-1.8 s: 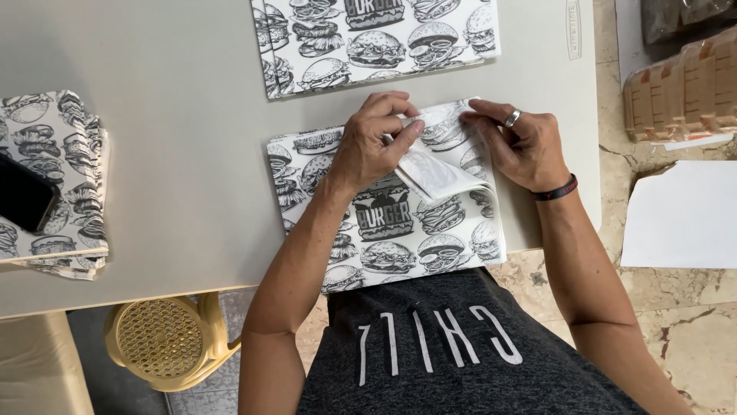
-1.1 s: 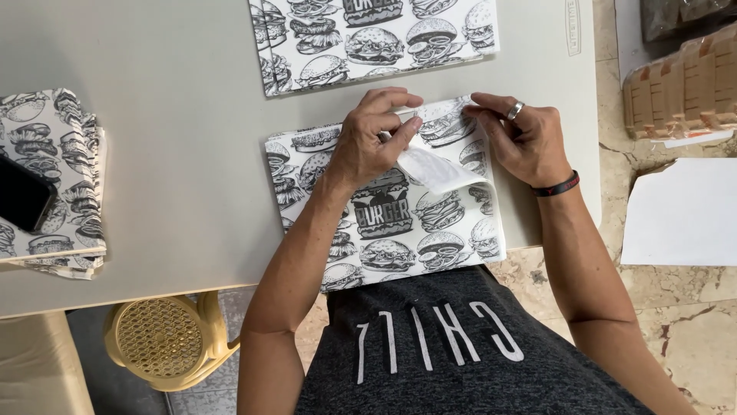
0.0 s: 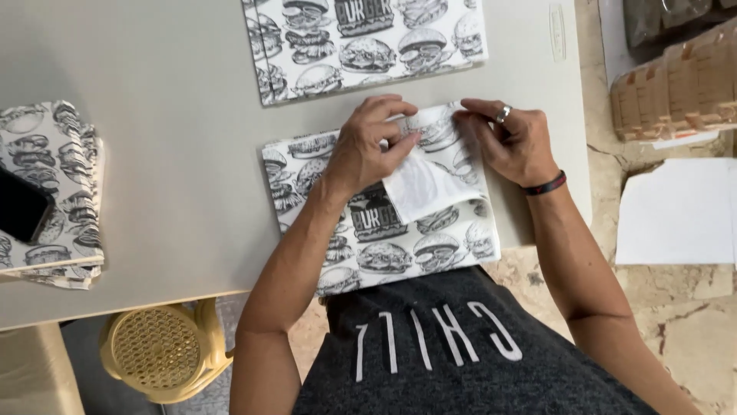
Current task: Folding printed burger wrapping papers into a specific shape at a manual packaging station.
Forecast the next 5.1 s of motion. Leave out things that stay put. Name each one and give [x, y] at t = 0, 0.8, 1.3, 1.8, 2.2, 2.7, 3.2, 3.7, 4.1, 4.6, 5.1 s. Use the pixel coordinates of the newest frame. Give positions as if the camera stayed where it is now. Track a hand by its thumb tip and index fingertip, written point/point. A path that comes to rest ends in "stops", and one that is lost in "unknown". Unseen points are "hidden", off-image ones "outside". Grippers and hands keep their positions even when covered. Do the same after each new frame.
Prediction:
left hand: [416, 137]/[390, 150] [415, 138]/[394, 160] [419, 137]/[394, 155] [417, 138]/[392, 158] [419, 137]/[394, 154] [419, 136]/[392, 153] [417, 140]/[391, 155] [418, 152]/[413, 145] [425, 155]/[409, 154] [420, 142]/[396, 153] [421, 134]/[399, 153]
right hand: [473, 118]/[459, 103] [488, 109]/[477, 95] [486, 105]/[479, 91] [485, 109]/[475, 95] [481, 111]/[468, 98] [472, 122]/[459, 101] [494, 110]/[489, 85] [484, 111]/[478, 88] [485, 112]/[478, 90] [468, 125]/[458, 104] [484, 111]/[475, 92]

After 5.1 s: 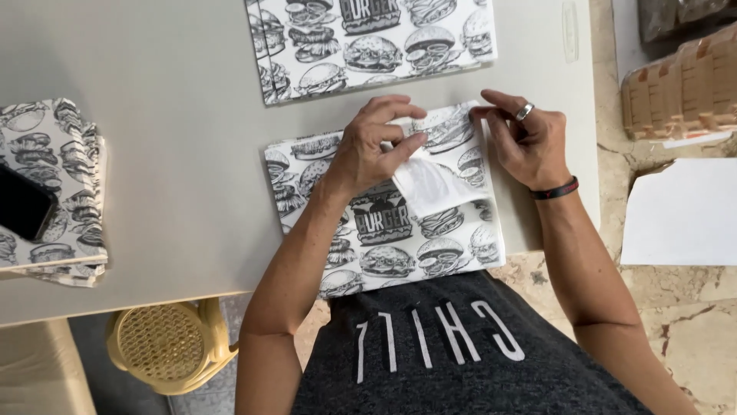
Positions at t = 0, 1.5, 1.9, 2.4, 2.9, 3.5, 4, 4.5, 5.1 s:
left hand: [425, 138]/[402, 157] [419, 128]/[402, 155] [422, 133]/[402, 154] [421, 135]/[401, 156] [424, 137]/[410, 122] [422, 134]/[395, 153] [421, 137]/[393, 156] [420, 136]/[395, 155] [415, 132]/[400, 157]
right hand: [491, 115]/[482, 95] [495, 117]/[483, 98] [483, 123]/[470, 102] [489, 116]/[478, 98] [497, 113]/[485, 91] [484, 120]/[472, 102] [491, 115]/[481, 92] [469, 140]/[473, 142] [498, 116]/[485, 100]

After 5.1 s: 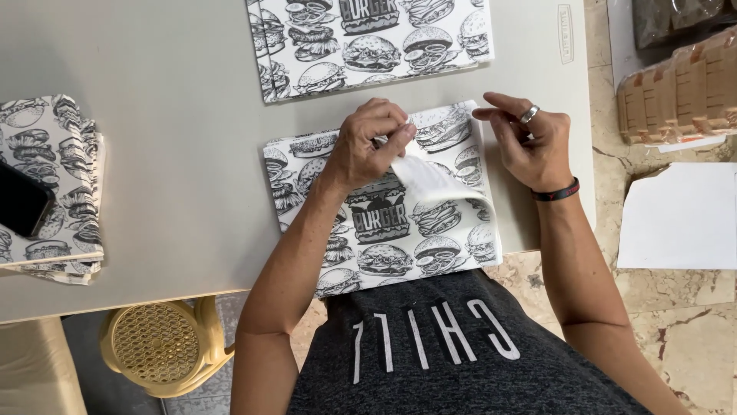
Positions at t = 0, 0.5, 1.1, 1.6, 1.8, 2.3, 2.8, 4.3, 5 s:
left hand: [413, 129]/[398, 154] [416, 134]/[397, 155] [419, 134]/[409, 123] [419, 133]/[395, 153] [420, 134]/[407, 124] [419, 130]/[399, 152] stops
right hand: [495, 114]/[483, 98] [471, 128]/[455, 112] [497, 111]/[488, 86] [477, 124]/[463, 99] [494, 114]/[485, 89] [484, 117]/[474, 93] [477, 122]/[463, 99] [489, 115]/[477, 94] [492, 116]/[482, 93]

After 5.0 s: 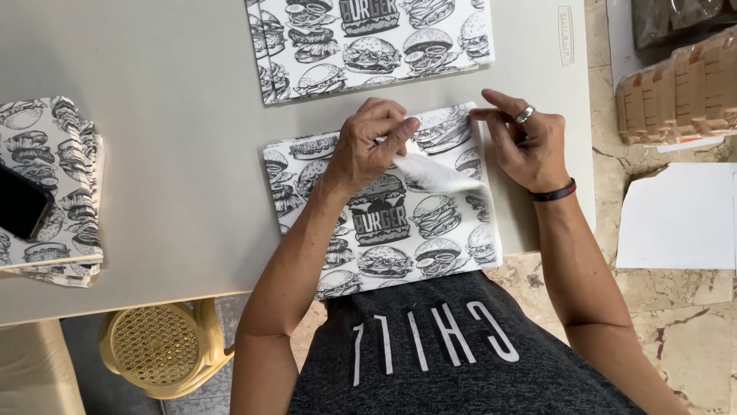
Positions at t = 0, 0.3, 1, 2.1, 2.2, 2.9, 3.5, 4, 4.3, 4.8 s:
left hand: [417, 126]/[399, 155] [421, 134]/[397, 155] [422, 133]/[401, 156] [419, 133]/[409, 125] [418, 128]/[402, 152] [419, 135]/[395, 153] [423, 136]/[403, 159] [421, 137]/[396, 154] [419, 138]/[402, 149] [420, 136]/[397, 154]
right hand: [492, 118]/[481, 95] [480, 123]/[468, 100] [486, 118]/[474, 95] [496, 113]/[486, 89] [492, 117]/[482, 93] [475, 131]/[458, 108] [489, 119]/[474, 99] [487, 118]/[480, 93] [487, 115]/[473, 97] [477, 122]/[460, 103]

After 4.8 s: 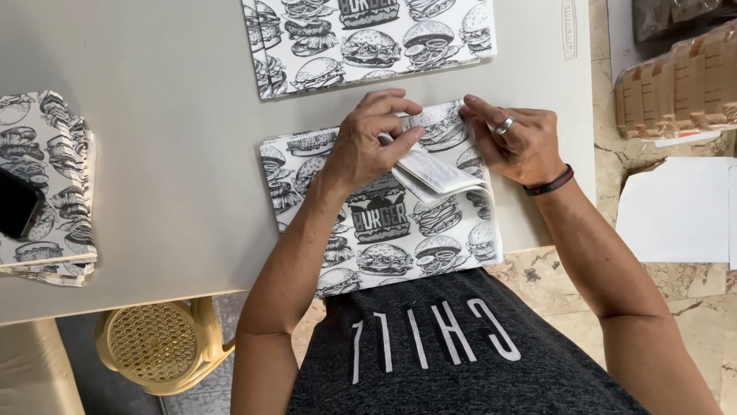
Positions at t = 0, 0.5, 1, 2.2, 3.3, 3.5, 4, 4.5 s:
left hand: [419, 132]/[396, 150] [424, 141]/[417, 114] [417, 130]/[408, 153] [420, 146]/[404, 154] [412, 145]/[407, 146] [412, 146]/[405, 147] [413, 144]/[414, 127] [416, 150]/[417, 143]
right hand: [478, 117]/[461, 98] [490, 110]/[479, 88] [468, 124]/[462, 112] [472, 125]/[465, 117] [483, 122]/[467, 104] [490, 114]/[485, 94] [461, 140]/[466, 144] [452, 140]/[465, 148]

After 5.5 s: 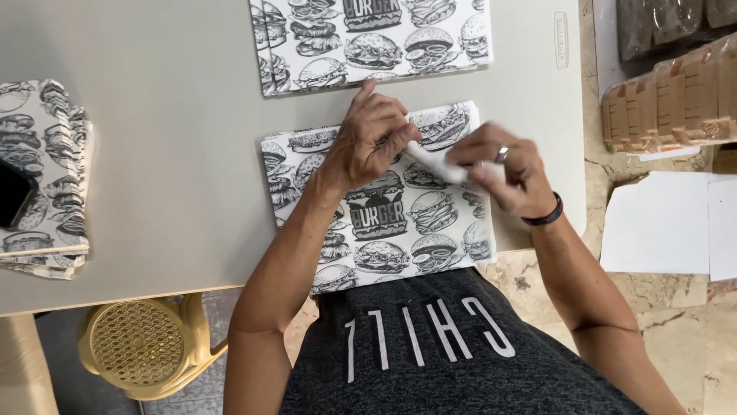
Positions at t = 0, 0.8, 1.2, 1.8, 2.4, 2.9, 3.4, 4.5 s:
left hand: [413, 129]/[413, 143] [420, 134]/[403, 153] [419, 141]/[408, 141] [420, 138]/[403, 150] [418, 133]/[403, 155] [420, 136]/[407, 141] [418, 133]/[404, 147] [420, 132]/[402, 144]
right hand: [469, 168]/[450, 160] [474, 138]/[463, 112] [494, 135]/[476, 101] [476, 144]/[463, 114] [481, 132]/[469, 113] [491, 128]/[473, 111] [481, 136]/[467, 114] [489, 134]/[471, 110]

